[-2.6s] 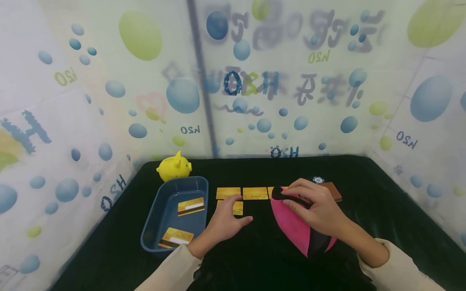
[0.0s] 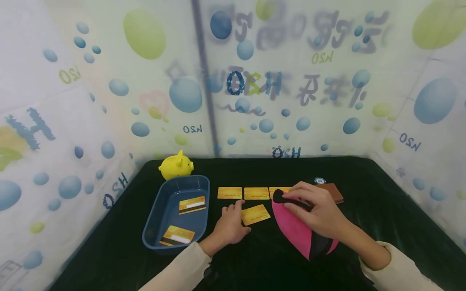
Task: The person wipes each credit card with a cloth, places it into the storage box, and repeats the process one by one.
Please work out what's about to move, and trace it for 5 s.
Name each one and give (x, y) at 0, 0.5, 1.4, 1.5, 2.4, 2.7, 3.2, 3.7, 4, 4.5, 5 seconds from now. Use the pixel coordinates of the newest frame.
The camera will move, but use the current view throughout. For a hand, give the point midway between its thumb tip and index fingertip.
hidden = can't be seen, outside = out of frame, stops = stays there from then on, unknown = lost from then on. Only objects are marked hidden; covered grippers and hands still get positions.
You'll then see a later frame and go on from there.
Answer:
gold credit card: (255, 215) (255, 215) (258, 214) (257, 213) (260, 206) (260, 204) (261, 203) (263, 204) (264, 207) (266, 214) (266, 214)
pink and black cloth: (301, 226) (301, 227) (300, 227) (300, 227) (296, 227) (294, 227) stops
left hand: (244, 215) (243, 218) (248, 214) (248, 211) (254, 201) (257, 200) (259, 201) (262, 204) (263, 207) (265, 214) (267, 214)
right hand: (280, 203) (281, 204) (280, 205) (279, 205) (275, 209) (275, 210) (273, 214) (271, 221) (270, 222) (270, 217) (271, 215)

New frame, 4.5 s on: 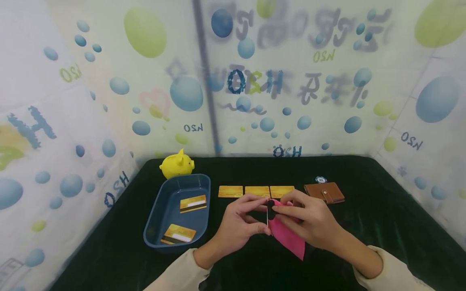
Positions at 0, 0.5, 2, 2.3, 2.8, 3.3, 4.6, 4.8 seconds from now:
gold credit card: (267, 213) (268, 212) (266, 212) (266, 210) (264, 206) (260, 202) (255, 193) (253, 192)
left hand: (266, 212) (268, 213) (262, 215) (259, 213) (256, 208) (254, 204) (243, 194) (241, 192)
right hand: (272, 215) (272, 213) (275, 207) (275, 205) (276, 206) (276, 209) stops

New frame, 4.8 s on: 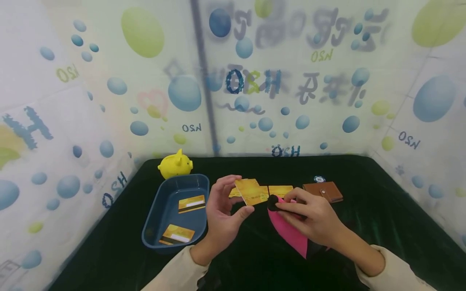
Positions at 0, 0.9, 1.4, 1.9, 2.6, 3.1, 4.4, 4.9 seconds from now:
gold credit card: (251, 192) (253, 194) (255, 195) (260, 198) (263, 201) (266, 203) (259, 202) (260, 201)
pink and black cloth: (295, 227) (296, 226) (298, 225) (300, 223) (302, 222) (303, 221) (303, 219) (296, 221)
left hand: (239, 192) (239, 197) (240, 195) (243, 198) (251, 194) (255, 201) (254, 197) (256, 197)
right hand: (275, 212) (276, 211) (280, 208) (283, 204) (285, 200) (285, 199) (288, 199) (280, 205)

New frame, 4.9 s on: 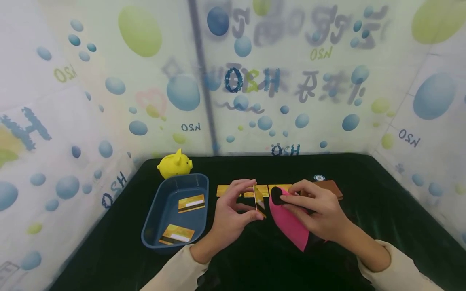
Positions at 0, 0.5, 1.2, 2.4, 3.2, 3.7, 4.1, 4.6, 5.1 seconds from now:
gold credit card: (259, 200) (261, 200) (263, 201) (266, 208) (264, 208) (263, 206) (261, 203) (260, 202) (256, 201)
pink and black cloth: (295, 220) (289, 221) (289, 225) (290, 225) (290, 225) (291, 225) (291, 225) (289, 228) (287, 230)
left hand: (255, 196) (258, 197) (262, 200) (264, 208) (263, 208) (262, 206) (259, 202) (255, 200) (249, 199)
right hand: (279, 204) (273, 208) (271, 215) (269, 208) (268, 207) (270, 207) (269, 209) (268, 214) (265, 217)

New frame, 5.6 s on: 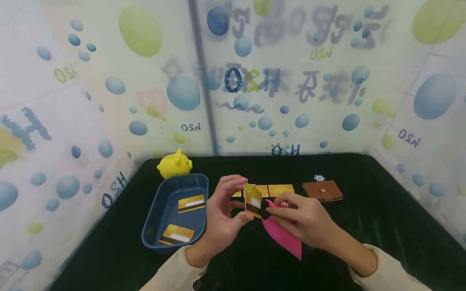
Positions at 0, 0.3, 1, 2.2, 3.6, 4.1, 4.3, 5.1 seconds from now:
gold credit card: (253, 200) (250, 200) (222, 191) (195, 188) (181, 229) stops
left hand: (245, 196) (238, 196) (210, 188) (188, 184) (186, 181) (218, 187) (227, 189) (254, 195)
right hand: (266, 218) (265, 216) (267, 216) (269, 215) (270, 216) (270, 216) (271, 215) (276, 213)

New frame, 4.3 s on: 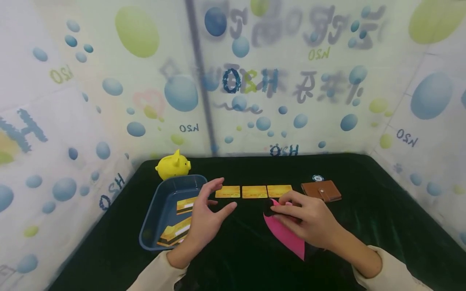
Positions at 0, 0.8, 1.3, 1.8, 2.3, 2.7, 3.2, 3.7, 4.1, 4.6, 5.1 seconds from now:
pink and black cloth: (291, 230) (293, 228) (299, 227) (301, 227) (306, 227) (308, 227) (311, 227) stops
left hand: (226, 190) (252, 196) (259, 195) (268, 196) (270, 193) (271, 191) (270, 190) stops
right hand: (270, 216) (275, 214) (282, 211) (285, 211) (289, 210) (291, 211) (295, 211) stops

